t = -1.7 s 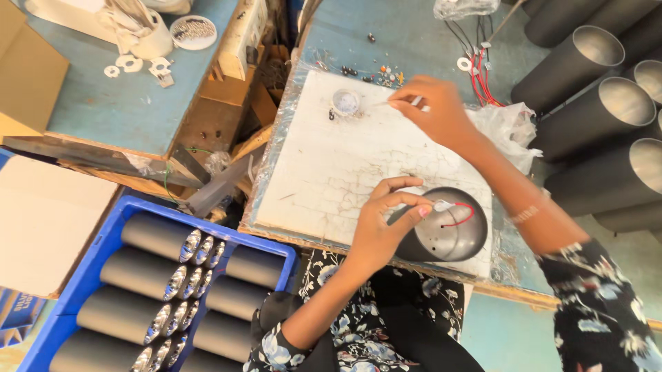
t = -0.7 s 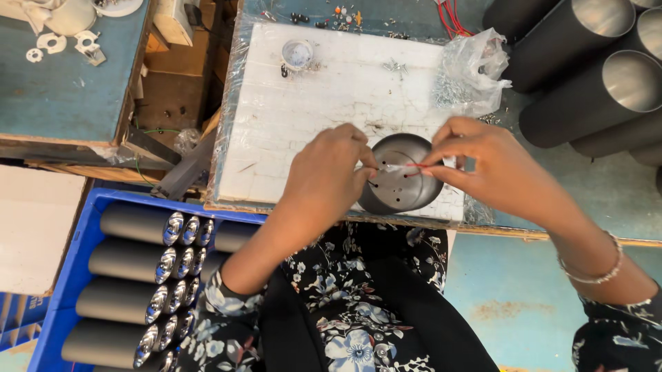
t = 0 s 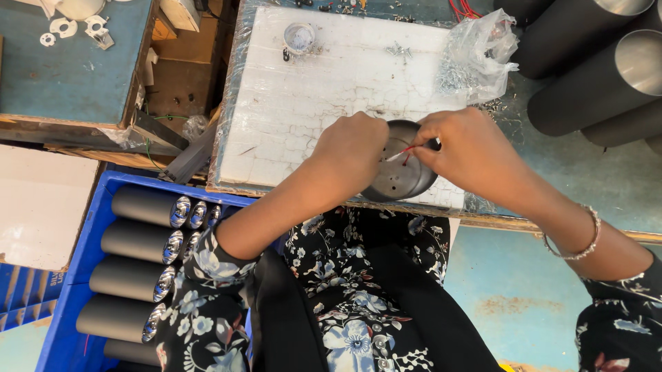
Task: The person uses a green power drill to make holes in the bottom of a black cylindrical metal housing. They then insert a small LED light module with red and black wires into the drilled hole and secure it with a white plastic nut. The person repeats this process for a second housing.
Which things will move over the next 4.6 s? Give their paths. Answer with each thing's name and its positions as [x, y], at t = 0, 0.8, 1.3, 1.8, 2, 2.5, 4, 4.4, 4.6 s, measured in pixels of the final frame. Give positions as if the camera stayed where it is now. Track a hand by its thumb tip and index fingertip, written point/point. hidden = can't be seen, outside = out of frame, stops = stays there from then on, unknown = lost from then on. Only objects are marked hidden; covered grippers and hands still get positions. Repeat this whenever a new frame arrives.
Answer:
black cylindrical metal housing: [399, 162] [398, 189] [401, 195] [395, 194] [393, 190] [398, 195] stops
LED module with red wire: [401, 154] [398, 183] [398, 191] [396, 191] [398, 188] [401, 191] [393, 186] stops
left hand: [369, 158]/[372, 155] [366, 184]/[370, 176] [366, 191]/[369, 177] [383, 204]/[378, 191] [394, 196]/[383, 191] [386, 201]/[381, 194] [383, 192]/[383, 190] [382, 182]/[384, 185] [382, 187]/[385, 182]
right hand: [417, 154]/[418, 148] [412, 189]/[416, 183] [411, 199]/[414, 191] [410, 202]/[407, 195] [407, 200]/[405, 192] [412, 196]/[409, 192] [421, 238]/[410, 198] [409, 247]/[406, 202] [410, 244]/[405, 200]

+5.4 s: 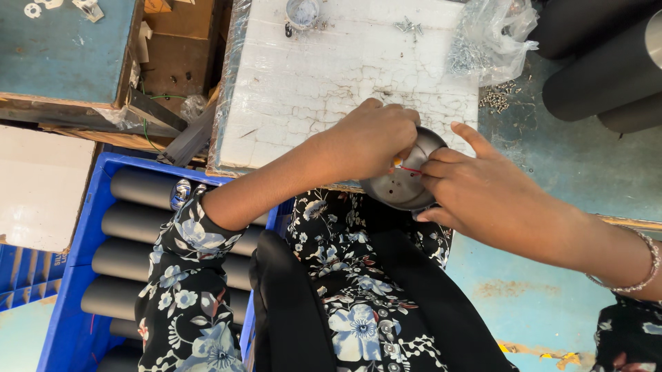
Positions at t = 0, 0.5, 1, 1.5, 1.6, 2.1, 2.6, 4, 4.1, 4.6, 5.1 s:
black cylindrical metal housing: [404, 170] [402, 171] [400, 175] [400, 175] [400, 175] [406, 190] [406, 194] [403, 194] [404, 193] [402, 190] [406, 170]
LED module with red wire: [404, 166] [414, 163] [420, 173] [421, 174] [420, 174] [412, 180] [411, 182] [410, 184] [411, 184] [412, 178] [454, 159]
left hand: [389, 164]/[391, 163] [401, 165]/[407, 159] [411, 177]/[412, 164] [419, 172]/[397, 164] [418, 173]/[397, 165] [407, 194]/[407, 174] [410, 195]/[404, 177] [407, 203]/[410, 180] [407, 204]/[409, 178] [400, 240]/[372, 134] [405, 217]/[364, 119]
right hand: [425, 226]/[424, 185] [426, 222]/[417, 177] [430, 186]/[437, 170] [428, 186]/[432, 173] [428, 184]/[431, 172] [426, 193]/[430, 185] [423, 198]/[429, 189] [425, 197]/[429, 187] [424, 197]/[428, 188] [422, 196]/[424, 183] [490, 155]/[505, 141]

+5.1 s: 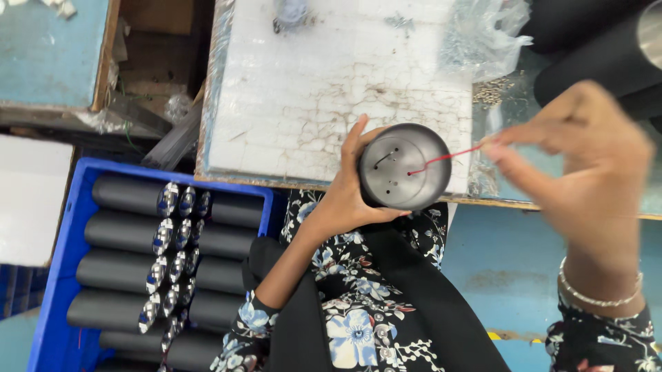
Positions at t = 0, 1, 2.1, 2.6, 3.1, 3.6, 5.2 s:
black cylindrical metal housing: [404, 167] [408, 110] stops
LED module with red wire: [455, 155] [653, 215] [581, 163] [606, 157] outside outside outside
left hand: [405, 215]/[359, 117] [395, 161]/[378, 116] [569, 189]/[568, 185] [598, 187]/[601, 182] [531, 157]/[525, 159] [520, 167]/[524, 167] [527, 173]/[530, 171]
right hand: [492, 149]/[507, 135] outside [559, 209]/[554, 195] [564, 208]/[552, 204] outside outside outside

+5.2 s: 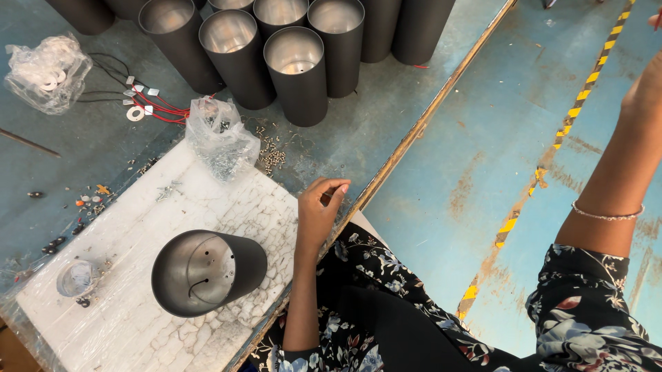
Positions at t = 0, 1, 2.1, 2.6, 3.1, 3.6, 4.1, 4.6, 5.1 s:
LED module with red wire: [657, 21] [622, 32] outside [467, 9] stops
short black wire: [197, 285] [197, 285] [197, 285] [197, 285] [197, 280] [198, 276] [155, 261] [384, 210] [354, 231]
left hand: [345, 186]/[348, 181] [364, 183]/[358, 162] [382, 179]/[374, 137] [382, 179]/[373, 138] [397, 183]/[386, 140] [398, 239]/[389, 211] [216, 311]/[216, 306] [348, 255]/[345, 243] [351, 207]/[358, 207]
right hand: [658, 24]/[647, 36] [639, 8]/[626, 22] outside outside unknown

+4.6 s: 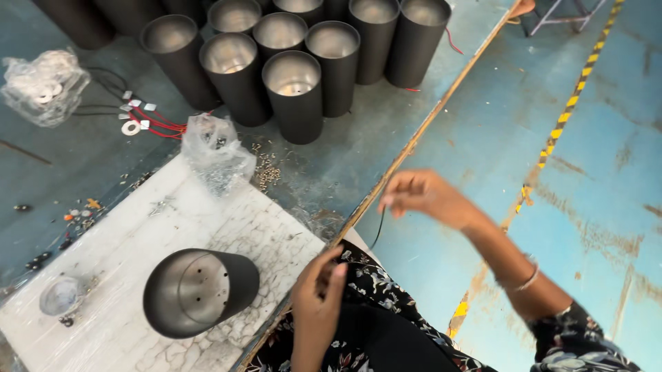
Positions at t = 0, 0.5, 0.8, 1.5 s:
short black wire: [380, 225] [350, 245] [479, 143] hidden
left hand: [343, 269]/[340, 257] [347, 222]/[354, 222] [403, 168]/[385, 142] [396, 180]/[397, 154]
right hand: [387, 199]/[386, 202] [360, 232]/[350, 229] [498, 140]/[488, 145] [541, 95]/[532, 97]

